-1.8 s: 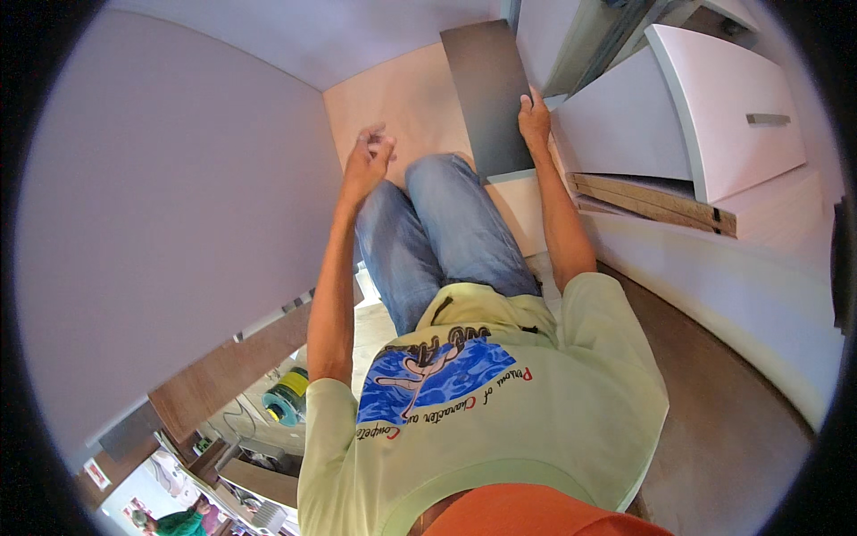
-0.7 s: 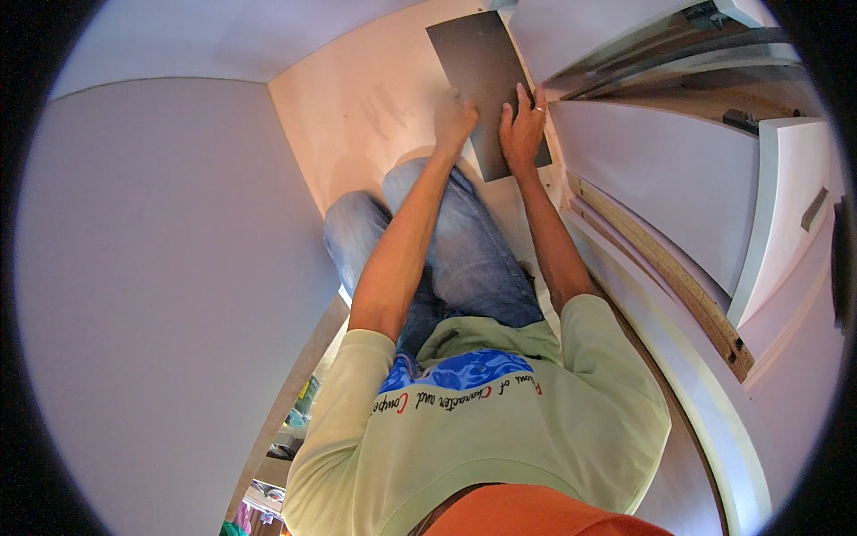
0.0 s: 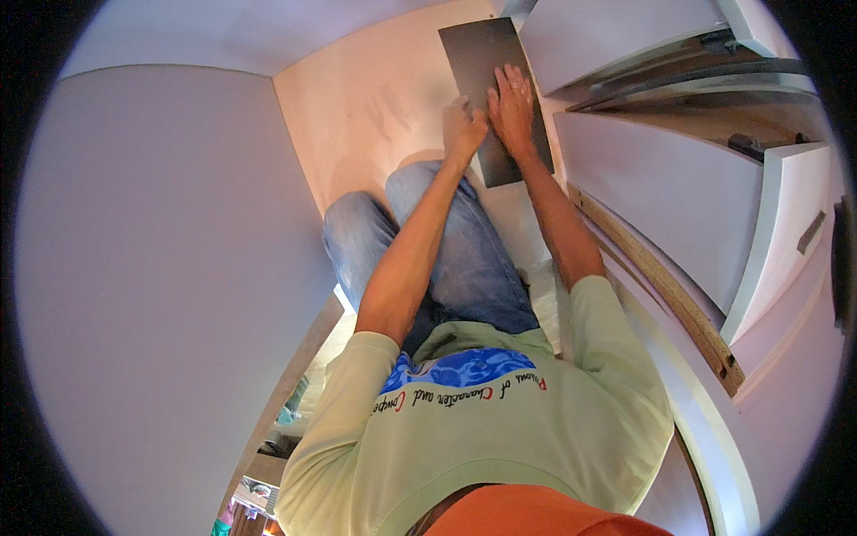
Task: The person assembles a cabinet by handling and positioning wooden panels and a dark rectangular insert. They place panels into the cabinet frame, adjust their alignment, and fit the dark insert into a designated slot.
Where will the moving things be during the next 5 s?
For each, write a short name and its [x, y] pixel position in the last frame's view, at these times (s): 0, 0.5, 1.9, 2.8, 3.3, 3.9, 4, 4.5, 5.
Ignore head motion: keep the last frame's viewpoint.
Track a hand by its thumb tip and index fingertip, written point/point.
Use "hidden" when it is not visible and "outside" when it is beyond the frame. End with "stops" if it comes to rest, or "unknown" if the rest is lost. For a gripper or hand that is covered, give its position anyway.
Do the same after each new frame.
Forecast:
dark rectangular panel: [495, 98] [496, 98] [494, 98] [494, 98] [496, 96] [478, 96] stops
left hand: [477, 110]/[467, 101] [480, 118]/[471, 105] [479, 117]/[467, 102] [474, 116]/[469, 103] [444, 145]/[443, 131] [447, 141]/[451, 133] [448, 138]/[453, 130] [450, 133]/[448, 122] [450, 129]/[446, 121]
right hand: [493, 92]/[501, 71] [479, 60]/[492, 36] [478, 60]/[490, 34] unknown

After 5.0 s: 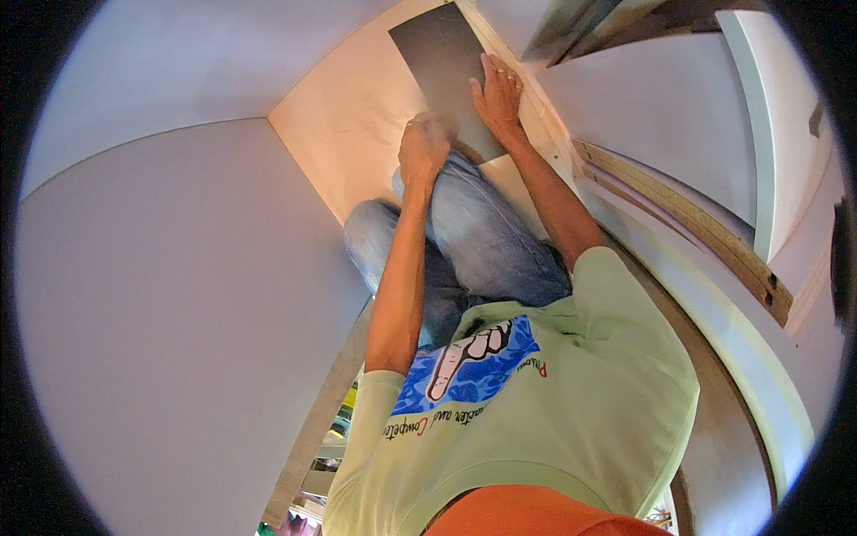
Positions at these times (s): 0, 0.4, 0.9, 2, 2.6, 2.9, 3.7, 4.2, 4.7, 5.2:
dark rectangular panel: [457, 79] [459, 84] [469, 84] stops
left hand: [437, 123]/[432, 117] [435, 106]/[431, 106] [445, 102]/[439, 100] [445, 98]/[447, 98] [447, 103]/[448, 99] stops
right hand: [471, 82]/[487, 56] [483, 64]/[495, 52] [489, 68]/[504, 54] [537, 145]/[552, 131] [552, 144]/[554, 138] [551, 143]/[555, 140] [549, 142]/[554, 144] [545, 144]/[548, 145] [544, 140]/[551, 142] [532, 151]/[543, 147]

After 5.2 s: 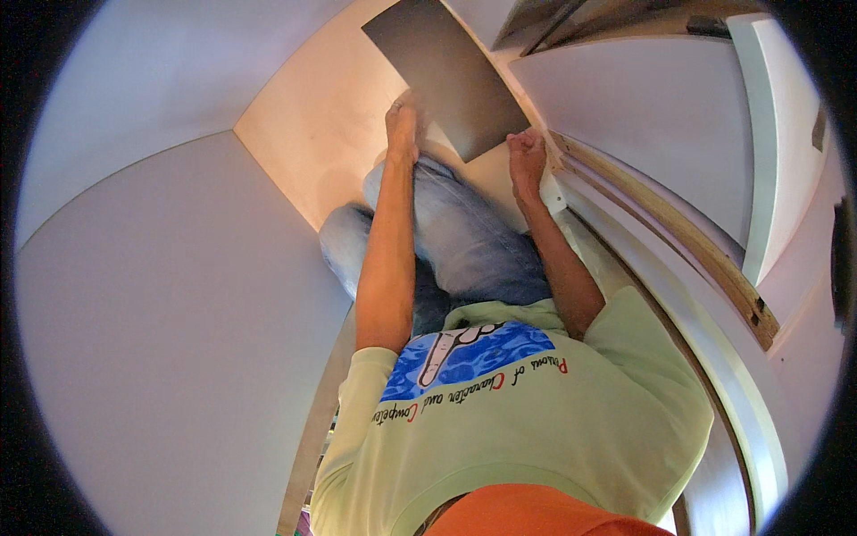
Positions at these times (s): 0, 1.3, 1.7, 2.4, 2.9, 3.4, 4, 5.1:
right hand: [510, 138]/[522, 133] [505, 140]/[530, 125] [503, 141]/[530, 125] [504, 138]/[530, 121] [504, 138]/[530, 123] [504, 141]/[528, 125] [506, 142]/[530, 126] [492, 130]/[505, 101]

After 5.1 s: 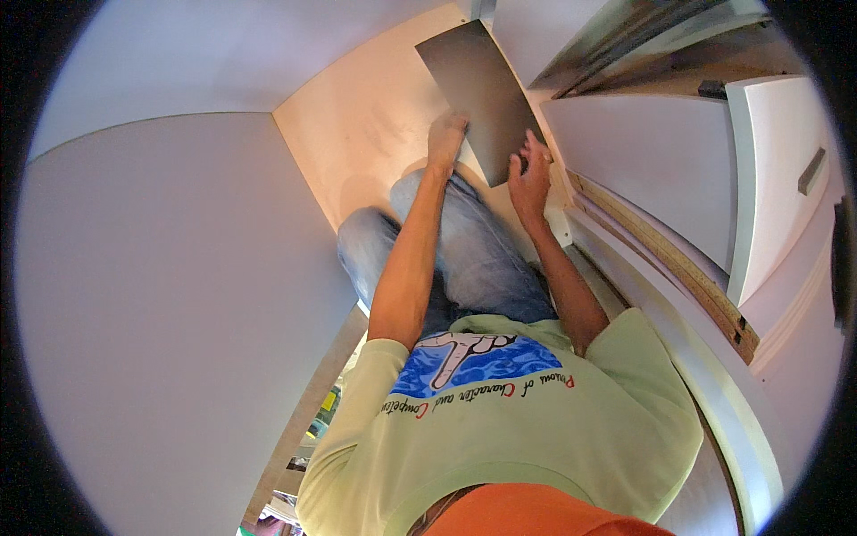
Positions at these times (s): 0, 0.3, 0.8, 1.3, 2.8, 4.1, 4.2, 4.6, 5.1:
left hand: [463, 116]/[465, 117] [475, 133]/[472, 115] [483, 142]/[478, 124] [433, 175]/[430, 156] [375, 207]/[372, 195] stops
right hand: [514, 162]/[530, 138] [464, 78]/[471, 50] [454, 64]/[467, 36] [453, 62]/[466, 34] [420, 189]/[424, 154] stops

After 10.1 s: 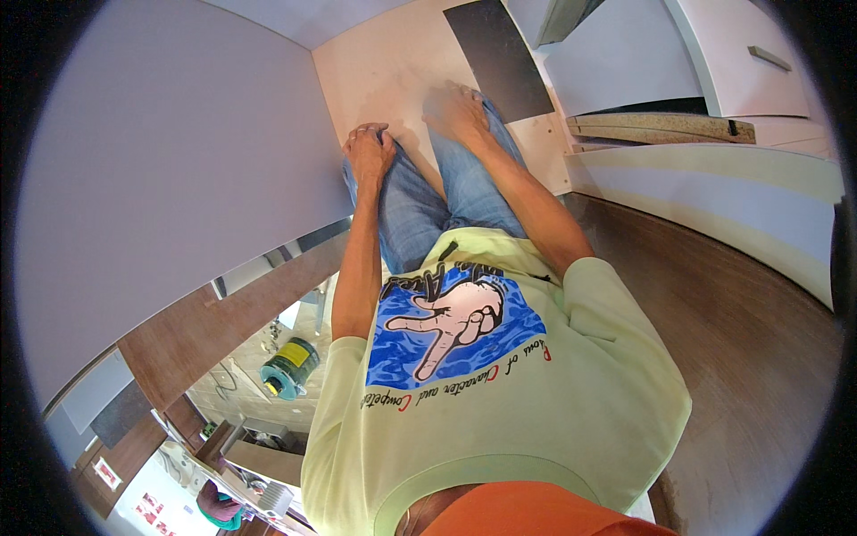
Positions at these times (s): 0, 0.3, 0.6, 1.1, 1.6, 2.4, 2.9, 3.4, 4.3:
right hand: [427, 117]/[435, 90] [428, 113]/[435, 87] [426, 113]/[433, 85] [425, 115]/[431, 87] [424, 113]/[431, 85] [422, 111]/[429, 88] [424, 112]/[431, 84] [434, 94]/[442, 72] [544, 107]/[550, 109]

